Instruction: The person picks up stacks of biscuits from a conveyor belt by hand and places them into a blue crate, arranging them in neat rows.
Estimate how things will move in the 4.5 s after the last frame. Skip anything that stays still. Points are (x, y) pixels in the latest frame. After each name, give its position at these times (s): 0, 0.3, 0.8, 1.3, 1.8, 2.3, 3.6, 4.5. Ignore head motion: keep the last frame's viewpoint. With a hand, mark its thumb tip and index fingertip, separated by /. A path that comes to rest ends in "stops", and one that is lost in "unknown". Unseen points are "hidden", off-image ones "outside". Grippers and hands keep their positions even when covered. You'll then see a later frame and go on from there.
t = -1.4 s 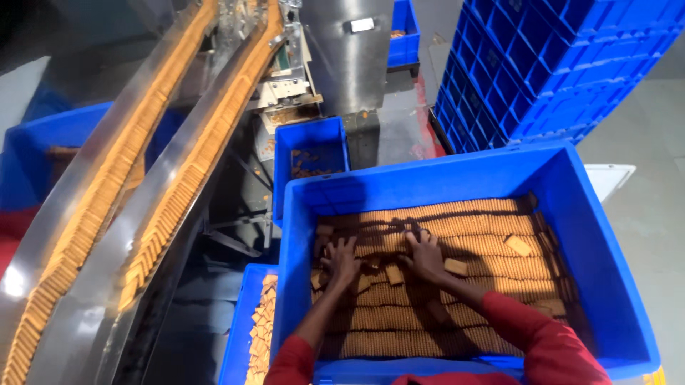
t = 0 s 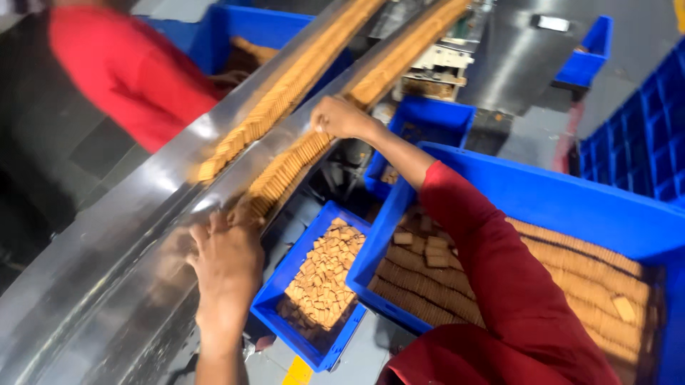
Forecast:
stack of biscuits: (285, 173) (344, 190) (432, 214) (510, 235) (494, 228) (531, 240) (533, 234) (535, 234)
left hand: (251, 229)/(242, 204) (359, 171)/(352, 130) (477, 243)/(481, 216) (498, 241)/(503, 223) (490, 230)/(493, 220) (502, 227)/(499, 222) (512, 236)/(505, 227) (515, 240)/(509, 232)
right hand: (318, 127)/(317, 123) (489, 130)/(490, 113) outside (556, 236)/(560, 228) (505, 242)/(511, 224) (575, 248)/(610, 248) (560, 247)/(579, 244) (560, 250)/(572, 243)

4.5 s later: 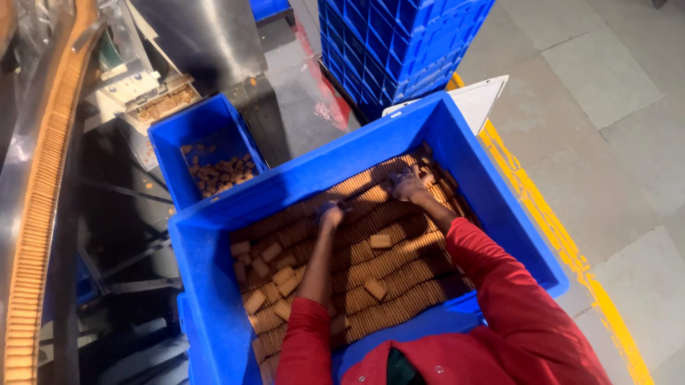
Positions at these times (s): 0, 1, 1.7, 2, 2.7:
stack of biscuits: (364, 189) (349, 211) hidden hidden hidden
stack of biscuits: hidden (21, 317) (87, 369) outside (91, 335)
left hand: (355, 208)/(347, 203) (340, 269)/(333, 242) outside outside outside
right hand: (386, 189)/(390, 175) (379, 248)/(376, 217) outside outside (23, 284)/(13, 288)

